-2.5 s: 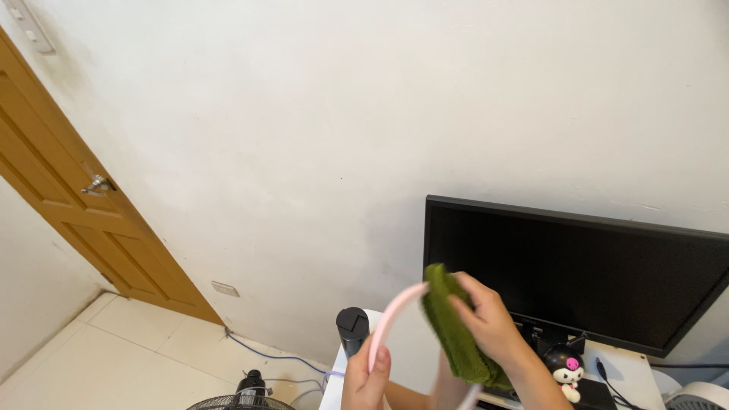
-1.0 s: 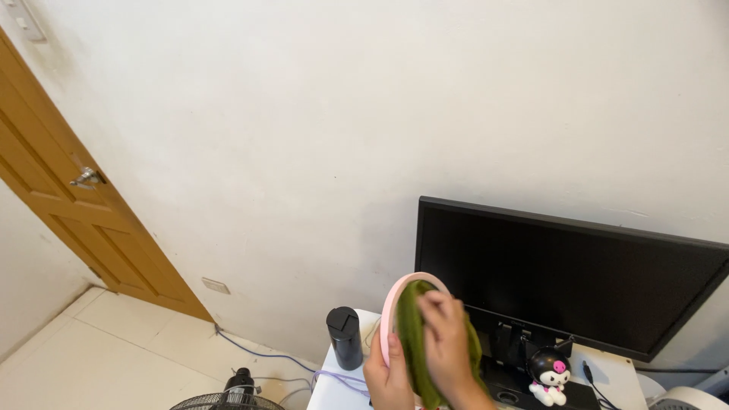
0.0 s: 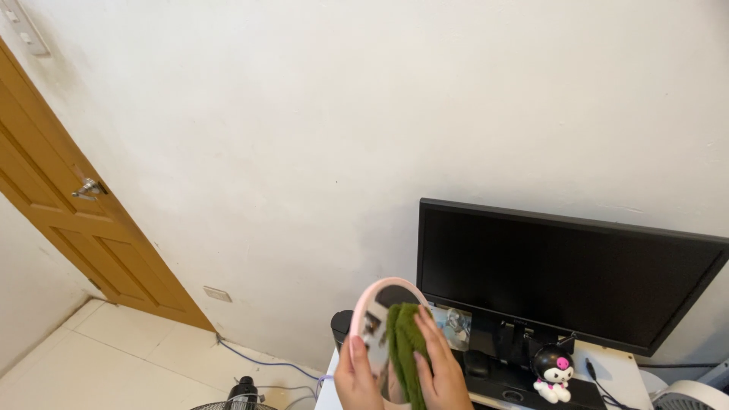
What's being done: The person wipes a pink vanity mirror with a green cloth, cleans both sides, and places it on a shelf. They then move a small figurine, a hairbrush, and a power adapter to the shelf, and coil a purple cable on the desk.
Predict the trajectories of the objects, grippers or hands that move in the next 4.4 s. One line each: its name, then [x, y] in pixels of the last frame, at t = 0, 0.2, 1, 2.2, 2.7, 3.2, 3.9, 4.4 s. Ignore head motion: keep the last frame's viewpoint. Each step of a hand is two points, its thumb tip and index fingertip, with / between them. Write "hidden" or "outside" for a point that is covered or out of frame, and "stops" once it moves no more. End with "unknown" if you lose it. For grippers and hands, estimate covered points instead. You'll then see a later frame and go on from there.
pink round vanity mirror: [390, 339] [400, 342] [403, 342] [393, 336] [370, 321] [391, 299] outside hidden
green cloth: [406, 347] [402, 344] [424, 368] [386, 358] [408, 381] [385, 395] hidden hidden
left hand: [351, 338]/[370, 337] [365, 340]/[375, 328] [362, 335]/[379, 331] [354, 330]/[366, 324] [333, 316]/[348, 331] [343, 295]/[366, 304] outside outside
right hand: [413, 352]/[416, 310] [418, 344]/[415, 306] [398, 347]/[380, 323] [372, 351]/[364, 318] [414, 344]/[405, 320] [428, 350]/[419, 338] outside outside

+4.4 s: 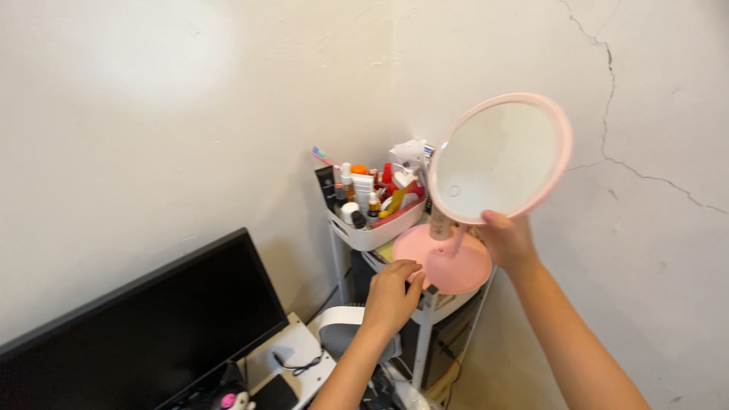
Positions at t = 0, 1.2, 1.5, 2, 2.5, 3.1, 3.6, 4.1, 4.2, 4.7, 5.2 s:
pink round vanity mirror: [499, 159] [473, 168] [451, 166] [441, 172] [441, 166] [460, 167] [468, 165] [466, 168] [465, 170] [455, 178] [454, 172]
pink round mirror base tray: [443, 260] [462, 256] [455, 256] [454, 257] stops
left hand: [424, 276]/[422, 269] [455, 243]/[445, 237] [445, 245]/[442, 236] [442, 249]/[440, 241] [443, 261]/[439, 250] [443, 261]/[440, 251] [444, 255]/[440, 239] [437, 255]/[433, 251] [434, 257]/[430, 252] [411, 269]/[407, 258] [418, 258]/[418, 254]
right hand: [485, 212]/[495, 173] [437, 221]/[502, 169] [479, 198]/[559, 122] [492, 151]/[487, 131] [461, 154]/[439, 116] [461, 158]/[463, 132] [469, 154]/[446, 121] [449, 151]/[423, 122] [442, 147]/[419, 125] [421, 127]/[426, 138] [426, 134]/[437, 123]

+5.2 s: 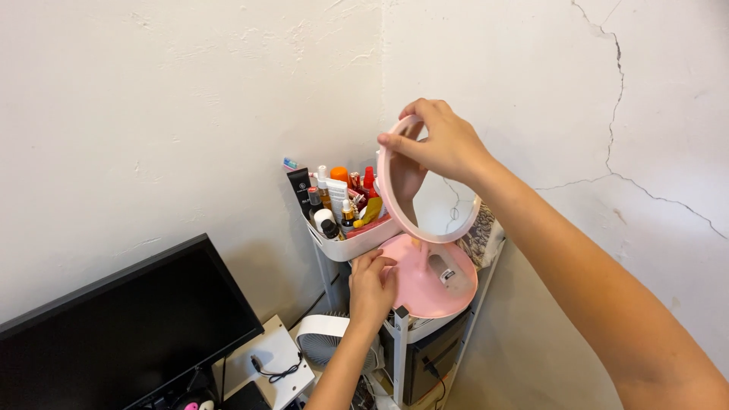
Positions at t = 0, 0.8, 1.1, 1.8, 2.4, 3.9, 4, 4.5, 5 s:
clear bottle with yellow cap: [439, 264] [422, 249] [426, 250] [397, 211] stops
black and white Kuromi figurine: [198, 404] [198, 404] [198, 404] [198, 404] outside [387, 245] [387, 246] [387, 246] [391, 240]
left hand: [392, 272]/[394, 267] [351, 321]/[359, 311] [306, 365]/[320, 358] outside outside outside outside outside outside
right hand: [385, 138]/[406, 125] [434, 261]/[441, 246] [438, 243]/[438, 232] [453, 287]/[454, 278] outside/[212, 394] [366, 253]/[395, 250] [370, 255]/[393, 251] [375, 264]/[388, 235] [379, 260]/[388, 217]

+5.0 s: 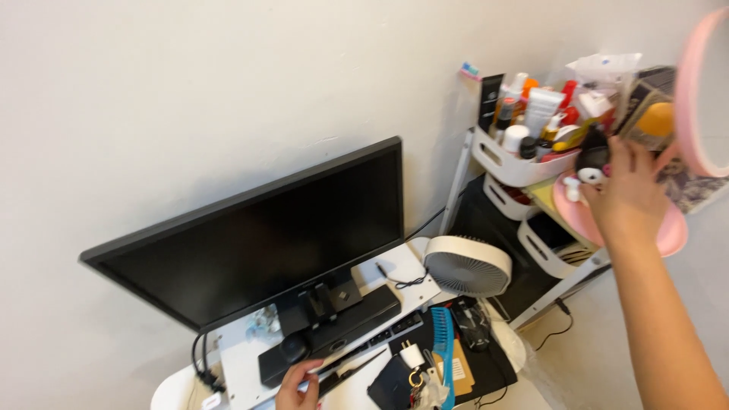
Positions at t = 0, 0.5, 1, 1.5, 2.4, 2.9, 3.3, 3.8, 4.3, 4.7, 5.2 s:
black earbud case with strap: [293, 348] [295, 348] [282, 367] [294, 375] [483, 245] [613, 213] [608, 222] stops
small USB dongle: [343, 295] [343, 295] [343, 295] [344, 298] [507, 265] [652, 233] [640, 238] stops
blue wide-tooth comb: [444, 351] [444, 351] [444, 351] [444, 351] [444, 351] [444, 351] [444, 351] [444, 351] [446, 346] [449, 338] [475, 327]
left hand: [313, 374]/[321, 363] [305, 355]/[278, 331] [295, 364]/[286, 353] [313, 368]/[298, 360] [475, 213]/[496, 232] [642, 235]/[607, 196] [616, 239]/[609, 199] [477, 257]/[505, 235] [357, 372]/[377, 351] [380, 407]/[388, 388] outside/[391, 360]
right hand: [584, 188]/[612, 141] [506, 231]/[515, 211] [357, 310]/[356, 302] [353, 301]/[346, 297] [506, 272]/[499, 275] [652, 225]/[652, 222] [639, 231]/[641, 228] [637, 259]/[621, 264] [441, 370]/[456, 362] [455, 368]/[460, 364] [479, 361]/[473, 351]

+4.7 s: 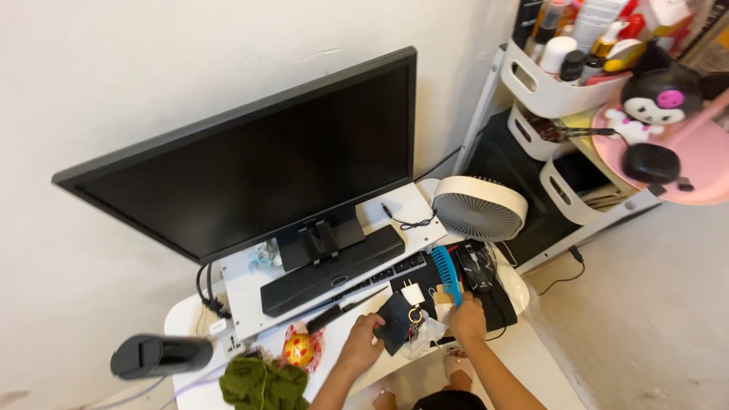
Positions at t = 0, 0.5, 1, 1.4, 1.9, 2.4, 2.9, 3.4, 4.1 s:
blue wide-tooth comb: [450, 282] [478, 275] [512, 205] [483, 217] [552, 188] [562, 169] [569, 173] stops
black wallet with key ring: [393, 322] [395, 319] [381, 315] [369, 315] [369, 320] [370, 324] [416, 311] [526, 298] [679, 244]
left hand: [376, 342]/[385, 326] [404, 347]/[390, 301] [383, 323]/[374, 296] [347, 298]/[369, 288] [353, 304]/[387, 309] [367, 319]/[372, 307] [416, 311]/[416, 296] [459, 243]/[463, 235] [602, 204]/[596, 175]
right hand: [453, 311]/[459, 307] [479, 307]/[474, 298] [503, 229]/[499, 219] [468, 258]/[471, 237] [520, 213]/[544, 191] [554, 167]/[551, 171] [428, 297]/[416, 259] [542, 306]/[554, 299] [725, 264]/outside

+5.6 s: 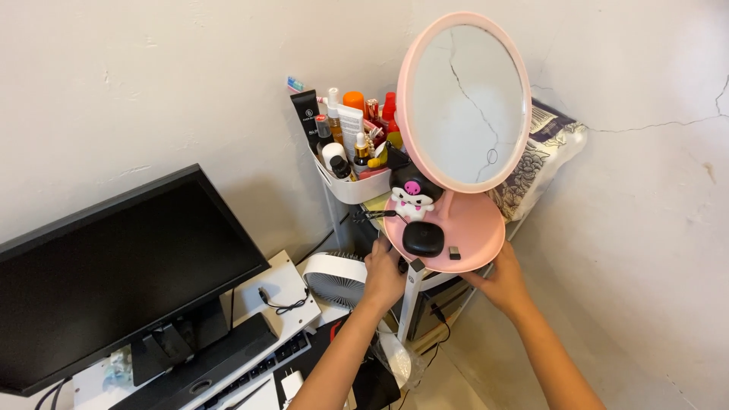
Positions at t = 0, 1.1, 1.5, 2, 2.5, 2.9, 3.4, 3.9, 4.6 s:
black tail comb: outside outside outside outside outside outside outside [295, 409] [422, 366]
left hand: [418, 265]/[410, 245] [412, 267]/[406, 234] [317, 314]/[322, 300] outside outside outside outside outside [407, 366]/[400, 363]
right hand: [461, 270]/[476, 230] [456, 262]/[474, 227] [444, 330]/[447, 328] outside/[292, 394] outside outside/[226, 409] outside/[222, 409] [325, 404]/[317, 397] [459, 380]/[453, 375]

